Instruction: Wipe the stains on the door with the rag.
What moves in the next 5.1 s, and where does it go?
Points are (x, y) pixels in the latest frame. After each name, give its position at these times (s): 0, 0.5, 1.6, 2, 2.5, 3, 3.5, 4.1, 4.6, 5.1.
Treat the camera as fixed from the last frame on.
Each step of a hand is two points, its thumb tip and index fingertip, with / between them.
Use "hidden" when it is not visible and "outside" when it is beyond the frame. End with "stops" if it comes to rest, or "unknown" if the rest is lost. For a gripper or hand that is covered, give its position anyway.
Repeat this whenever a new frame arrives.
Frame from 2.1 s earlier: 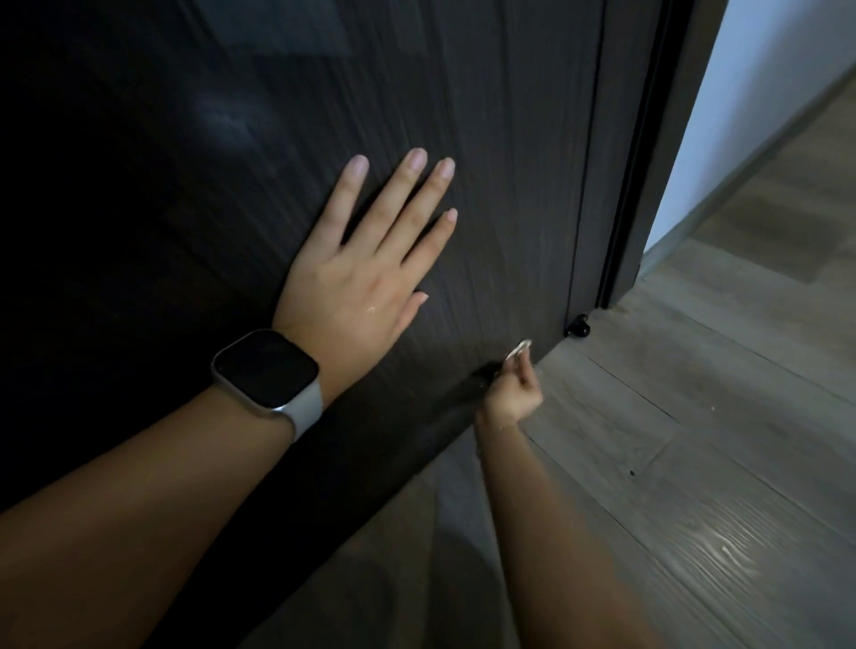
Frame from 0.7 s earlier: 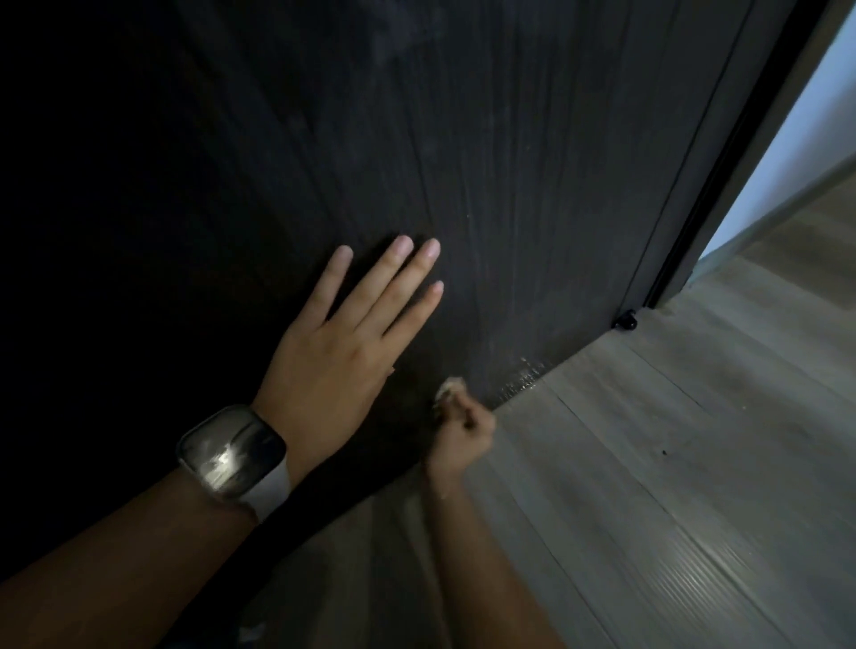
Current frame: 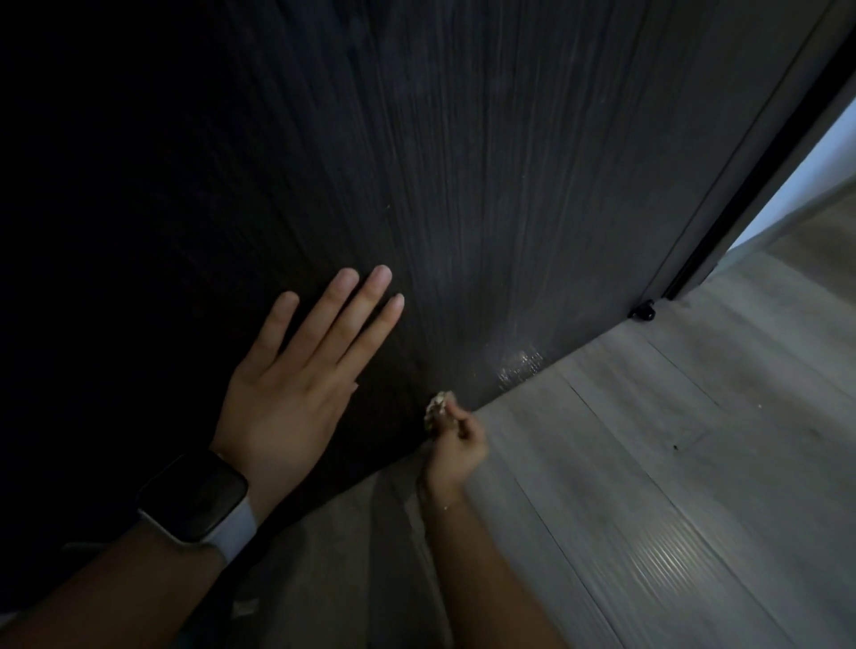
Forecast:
green and white checkered rag: (436, 409) (468, 358) (505, 354) (508, 351) (506, 356) (491, 359) (434, 467) (463, 601) (417, 566) (397, 646)
left hand: (349, 375)/(387, 292) (354, 364)/(395, 294) (354, 366)/(396, 296) (350, 361)/(395, 292) (350, 367)/(391, 290) (343, 368)/(383, 286) (427, 581)/(388, 469) (281, 641)/(334, 627) (256, 544)/(302, 529) (340, 599)/(325, 515)
right hand: (440, 405)/(441, 406) (463, 368)/(476, 353) (514, 337)/(515, 341) (518, 331)/(521, 336) (516, 337)/(517, 339) (499, 338)/(500, 338) (448, 434)/(415, 420) (596, 435)/(577, 440) (471, 557)/(484, 513) (486, 618)/(502, 608)

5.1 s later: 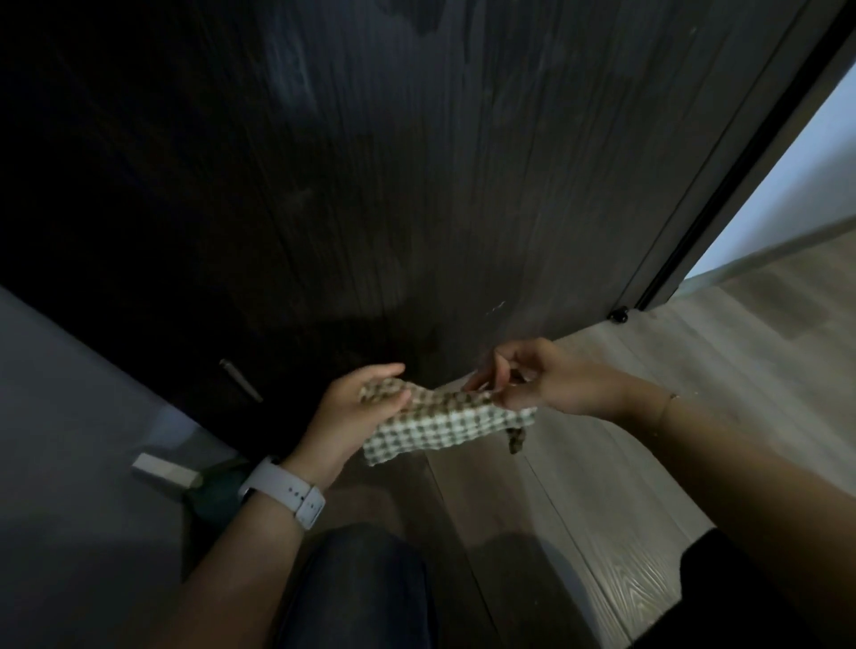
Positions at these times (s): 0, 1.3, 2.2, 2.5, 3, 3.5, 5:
green and white checkered rag: (445, 419) (463, 373) (548, 301) (519, 300) (487, 315) (507, 292) (446, 346)
left hand: (413, 394)/(405, 355) (418, 348)/(435, 346) (432, 300)/(456, 232) (428, 295)/(457, 235) (427, 297)/(461, 236) (411, 295)/(460, 235) (392, 292)/(416, 222)
right hand: (499, 403)/(509, 395) (481, 333)/(450, 331) (576, 288)/(559, 291) (532, 287)/(528, 287) (491, 307)/(493, 308) (510, 281)/(515, 284) (453, 336)/(456, 329)

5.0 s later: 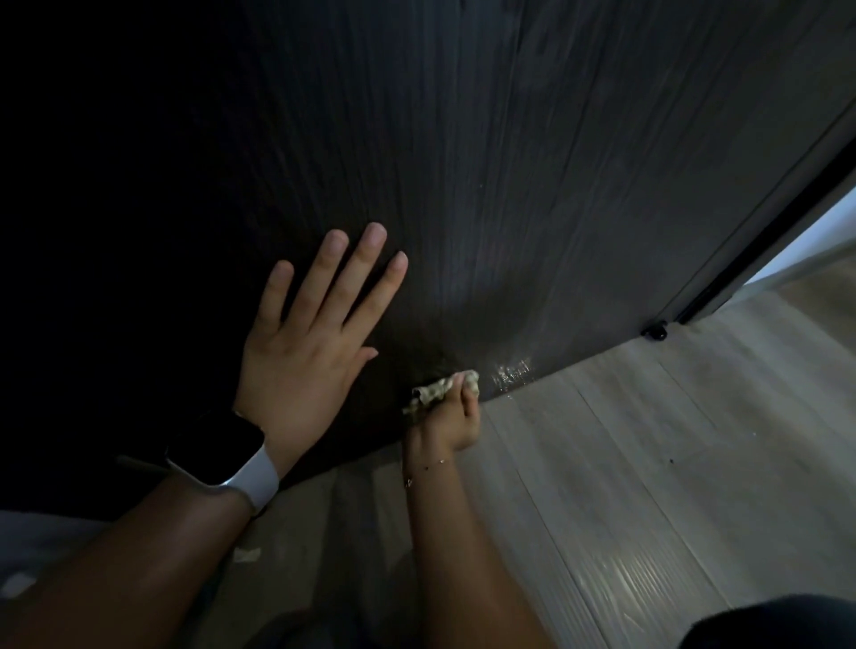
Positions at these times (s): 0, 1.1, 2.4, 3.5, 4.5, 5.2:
green and white checkered rag: (443, 391) (447, 323) (689, 91) outside outside hidden
left hand: (364, 340)/(390, 251) (367, 339)/(394, 252) (425, 194)/outside unknown
right hand: (452, 377)/(456, 369) (460, 304)/(463, 320) (696, 60)/(709, 84) outside outside unknown

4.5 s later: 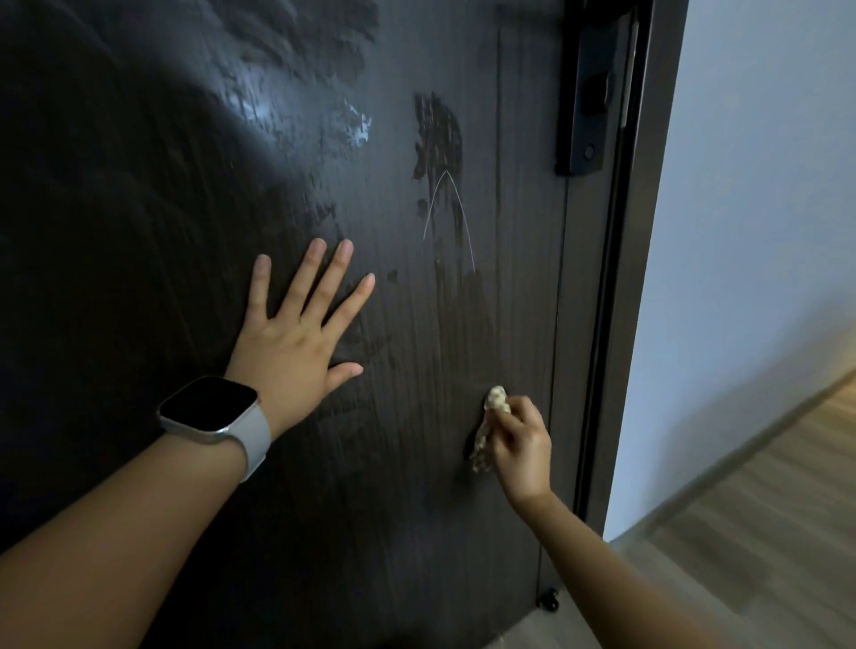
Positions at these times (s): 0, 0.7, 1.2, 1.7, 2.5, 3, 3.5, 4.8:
green and white checkered rag: (488, 426) (514, 247) (476, 302) (475, 277) (461, 197) (421, 252) (407, 238) (494, 30)
left hand: (352, 359)/(362, 268) (349, 366)/(361, 270) (349, 366)/(361, 269) (350, 370)/(360, 271) (352, 370)/(359, 271) (353, 370)/(359, 271) (348, 373)/(358, 271) (263, 72)/outside
right hand: (499, 419)/(488, 418) (511, 281)/(502, 255) (488, 334)/(471, 307) (484, 305)/(470, 281) (460, 201)/(458, 201) (424, 244)/(422, 254) (409, 232)/(408, 240) (465, 70)/(486, 29)

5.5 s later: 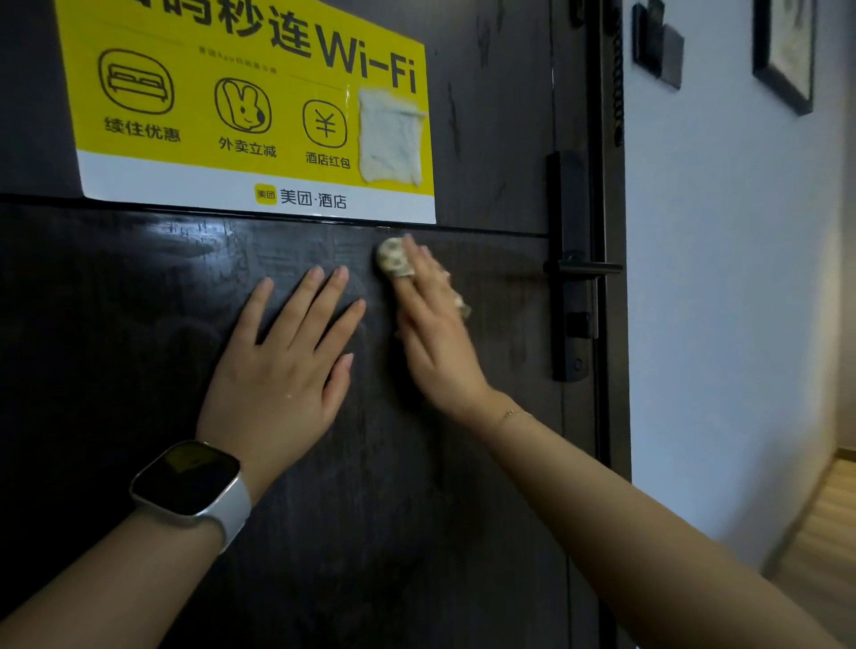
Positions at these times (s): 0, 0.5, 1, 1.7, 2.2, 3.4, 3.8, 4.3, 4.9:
green and white checkered rag: (408, 270) (537, 248) (539, 393) (419, 530) (393, 500) outside (492, 545) (457, 627) (421, 638)
left hand: (342, 344)/(344, 287) (343, 347)/(343, 287) (344, 345)/(344, 289) (343, 353)/(353, 303) (329, 427)/(349, 367) (427, 624)/(445, 560) (427, 616)/(415, 536) outside/(375, 593) outside/(371, 591)
right hand: (408, 308)/(398, 259) (518, 275)/(538, 236) (515, 419)/(542, 383) (419, 565)/(397, 521) (400, 528)/(375, 489) outside (490, 564)/(495, 534) (463, 640)/(455, 630) (433, 644)/(421, 624)

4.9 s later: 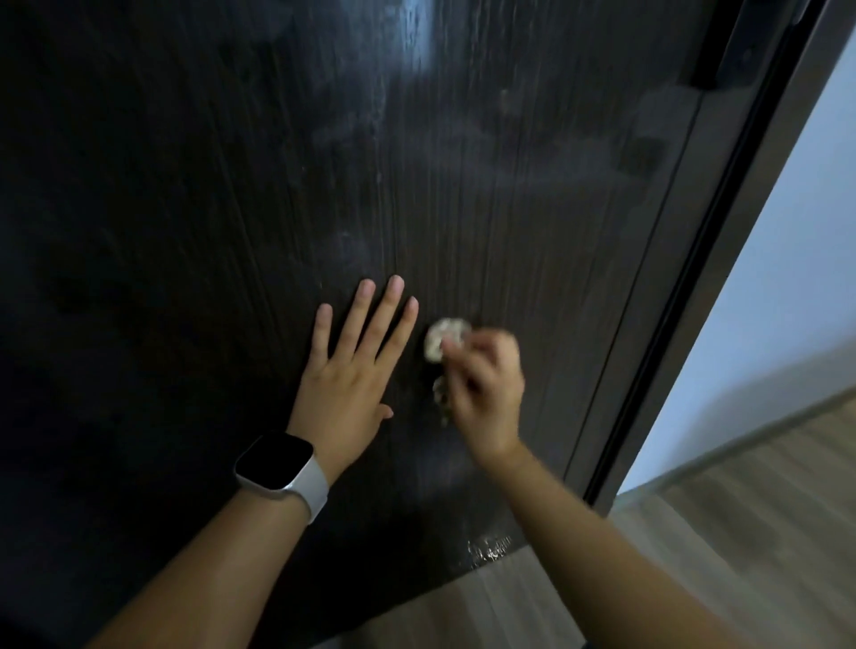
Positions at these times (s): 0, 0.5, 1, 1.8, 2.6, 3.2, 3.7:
green and white checkered rag: (445, 348) (571, 360) (592, 297) (607, 362) (668, 261) (667, 227) outside
left hand: (374, 414)/(398, 296) (458, 388)/(500, 291) (541, 306)/(579, 191) (535, 307)/(581, 190) (618, 208)/(664, 76) (618, 209)/(666, 77) (601, 209)/(652, 47)
right hand: (456, 355)/(447, 337) (585, 366)/(567, 356) (611, 304)/(601, 283) (620, 367)/(608, 356) (676, 285)/(673, 239) (684, 242)/(666, 211) outside

